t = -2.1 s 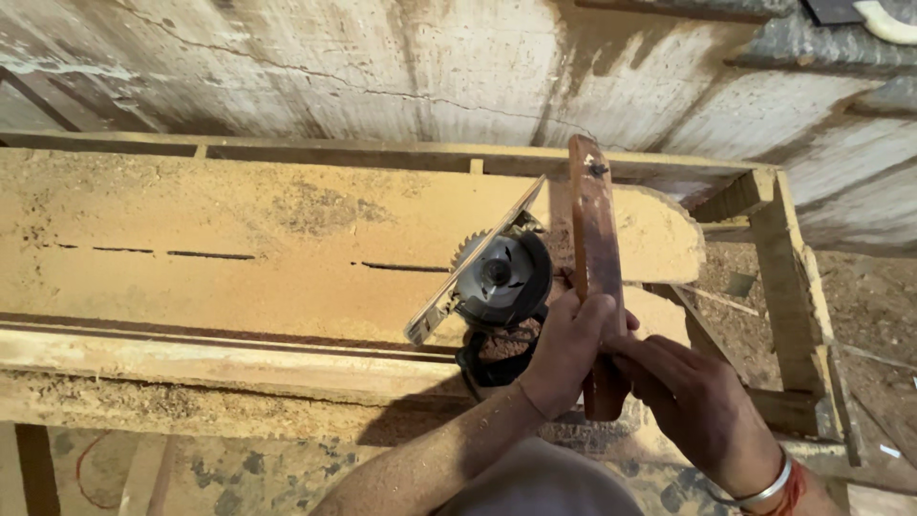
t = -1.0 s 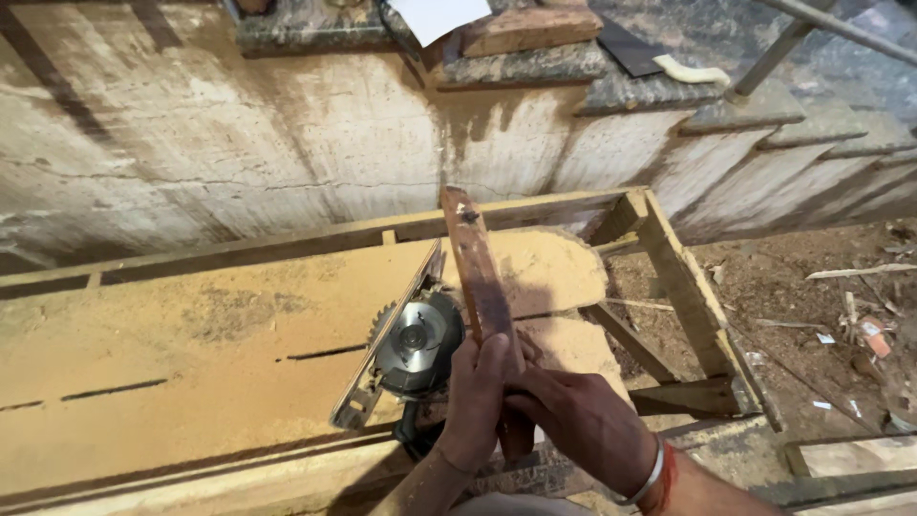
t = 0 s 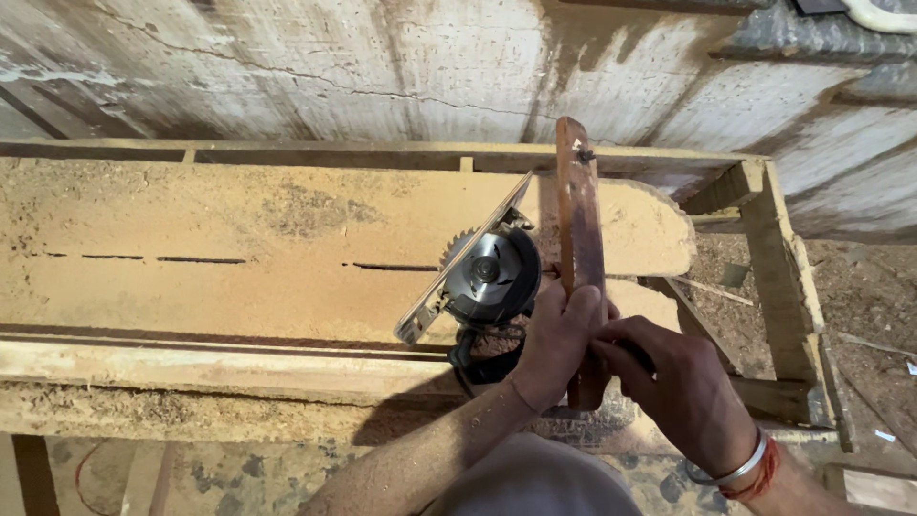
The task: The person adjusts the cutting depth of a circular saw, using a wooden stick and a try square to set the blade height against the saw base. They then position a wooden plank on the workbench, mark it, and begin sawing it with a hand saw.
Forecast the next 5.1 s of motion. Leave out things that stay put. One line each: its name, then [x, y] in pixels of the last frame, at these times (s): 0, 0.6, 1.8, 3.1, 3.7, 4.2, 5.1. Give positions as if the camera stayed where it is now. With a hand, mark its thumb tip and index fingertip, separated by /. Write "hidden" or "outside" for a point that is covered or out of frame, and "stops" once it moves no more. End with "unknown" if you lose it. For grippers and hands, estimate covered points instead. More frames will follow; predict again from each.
brown wooden guide bar with bolts: [582, 261] [581, 263] [575, 267] [572, 271] [529, 279] [441, 297] [512, 384]
left hand: [591, 291]/[608, 317] [589, 292]/[606, 323] [584, 292]/[603, 317] [576, 301]/[593, 326] [534, 310]/[544, 334] [456, 324]/[480, 341] [532, 427]/[547, 433]
right hand: [605, 357]/[601, 338] [619, 347]/[618, 342] [617, 370]/[620, 342] [604, 387]/[608, 366] [563, 387]/[562, 355] [477, 425]/[460, 383] outside/[567, 479]

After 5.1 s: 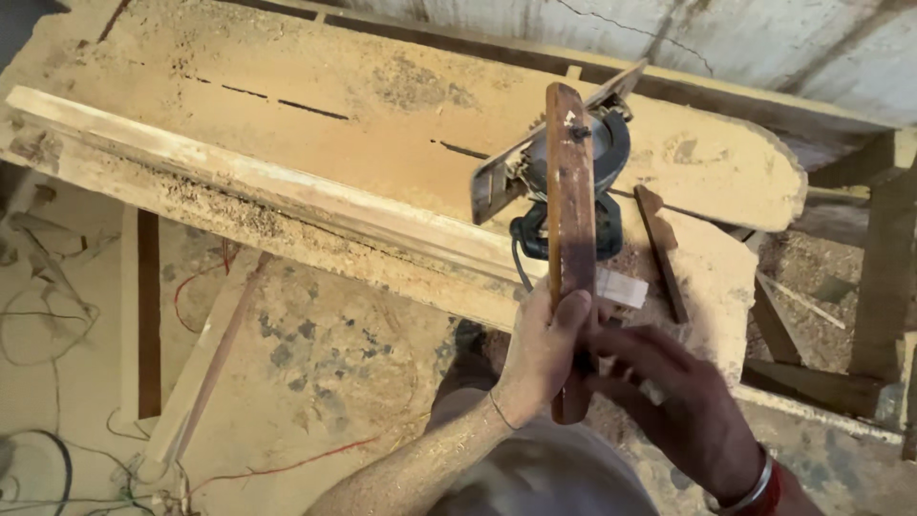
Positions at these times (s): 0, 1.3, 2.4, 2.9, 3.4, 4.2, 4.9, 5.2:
brown wooden guide bar with bolts: [572, 251] [528, 75] [490, 40] [471, 45] [464, 39] [488, 11] outside outside
left hand: [579, 294]/[592, 309] [551, 140]/[565, 151] [506, 96]/[515, 117] [490, 98]/[500, 125] [489, 104]/[496, 135] [509, 68]/[520, 78] outside outside
right hand: [604, 379]/[600, 345] [589, 221]/[591, 220] [521, 200]/[529, 180] [503, 196]/[513, 205] [496, 195]/[506, 198] [541, 175]/[545, 178] [680, 286]/[676, 287] [823, 121]/[807, 135]

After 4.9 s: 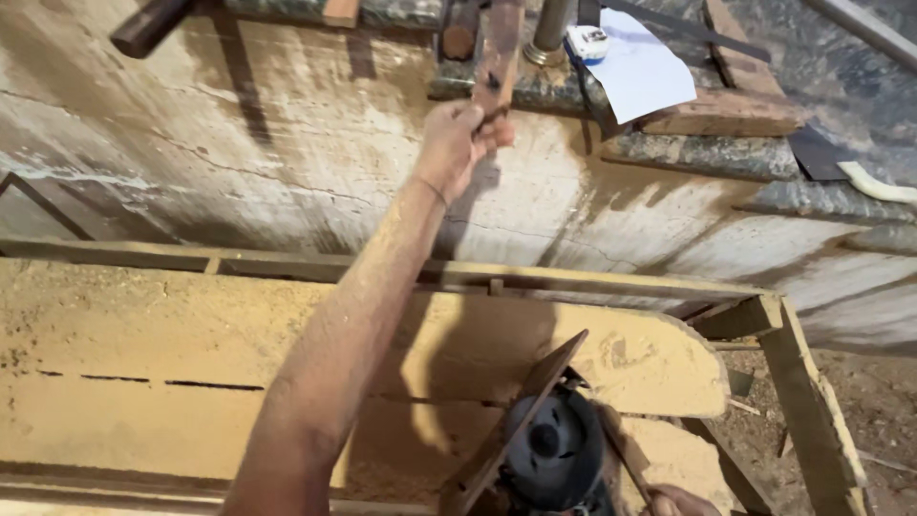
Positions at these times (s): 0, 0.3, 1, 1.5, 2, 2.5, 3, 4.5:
L-shaped wooden try square: [745, 103] [745, 103] [708, 139] [842, 346] outside outside [469, 425] [358, 430]
short dark wooden stick: [626, 456] [626, 456] [626, 456] [626, 456] [626, 456] [626, 456] [644, 439] hidden
left hand: [480, 102]/[496, 106] [488, 128]/[488, 123] [266, 459]/[275, 445] [332, 426]/[345, 407] outside outside outside/[429, 513] [337, 490]/[350, 475]
right hand: [651, 475]/[645, 472] [744, 362]/[731, 366] [714, 150]/[710, 135] [836, 371]/[831, 339] outside outside/[722, 512] [674, 483]/[676, 488] outside

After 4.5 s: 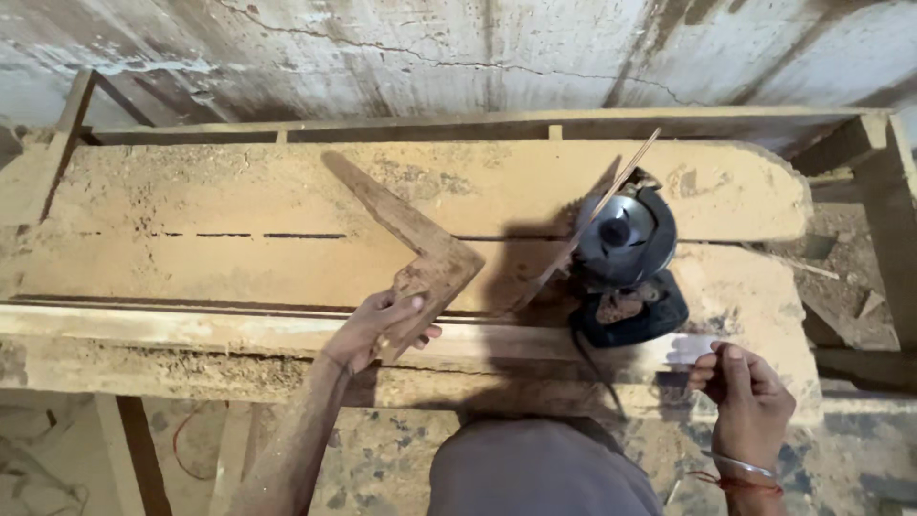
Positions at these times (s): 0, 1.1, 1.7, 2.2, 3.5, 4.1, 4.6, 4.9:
long pale wooden plank: [294, 334] [319, 332] stops
left hand: [420, 300]/[429, 298] [571, 295]/[567, 261] [566, 306]/[565, 266] [568, 307]/[564, 266] [580, 343]/[561, 269] [561, 330]/[558, 279] [556, 313]/[561, 269] [525, 307]/[524, 261]
right hand: [737, 353]/[716, 350] [631, 316]/[632, 309] [642, 317]/[645, 316] [607, 335]/[613, 326] [603, 313]/[559, 275] [597, 324]/[573, 290] [581, 308]/[562, 274] [731, 323]/[747, 312]

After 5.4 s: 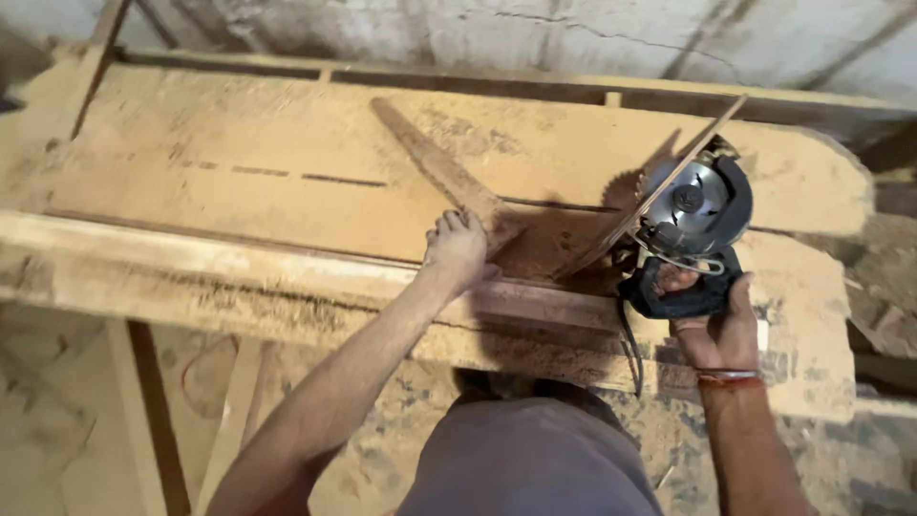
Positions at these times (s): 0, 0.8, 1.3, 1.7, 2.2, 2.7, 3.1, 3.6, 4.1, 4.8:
circular saw: [688, 222] [823, 196] [910, 481] [891, 475] [808, 409] [798, 394] [797, 389] [796, 393] [798, 383] [797, 372]
L-shaped wooden try square: [473, 204] [518, 266] [651, 302] [652, 268] [662, 272] [669, 266] stops
left hand: [499, 273]/[465, 215] [509, 369]/[504, 294] [600, 374]/[633, 319] [599, 336]/[639, 283] [625, 341]/[658, 278] [629, 335]/[666, 273] [632, 337]/[669, 274] [632, 336]/[666, 273] [629, 335]/[664, 272] [625, 338]/[661, 272]
right hand: [755, 271]/[702, 264] outside outside outside [866, 397]/[855, 409] [862, 384]/[854, 397] [862, 381]/[851, 390] [858, 389]/[848, 395] [858, 378]/[848, 386] [857, 358]/[848, 374]

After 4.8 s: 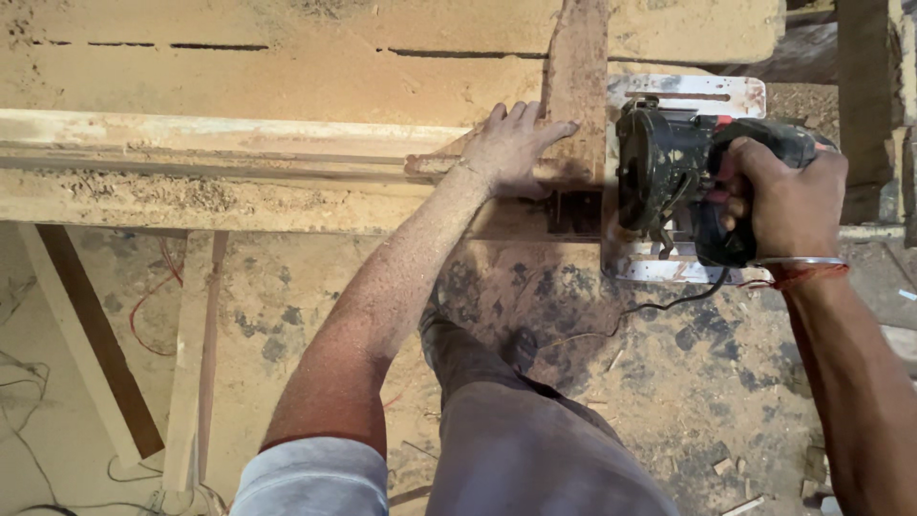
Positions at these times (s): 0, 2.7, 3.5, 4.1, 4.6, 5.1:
circular saw: [685, 175] [867, 35] [712, 14] [731, 39] stops
L-shaped wooden try square: [576, 107] [575, 118] [556, 111] [553, 110] [553, 111] [424, 53]
long pale wooden plank: [272, 140] [272, 140] [272, 140] [272, 140] [272, 140] [213, 127]
left hand: [543, 199]/[574, 121] [548, 215]/[572, 139] [514, 223]/[544, 135] [512, 221]/[544, 131] [519, 214]/[541, 131] [400, 138]/[416, 92]
right hand: [738, 145]/[731, 166] outside [736, 100]/[735, 98] [707, 100]/[703, 86] [737, 185]/[708, 193] [600, 197]/[622, 137]

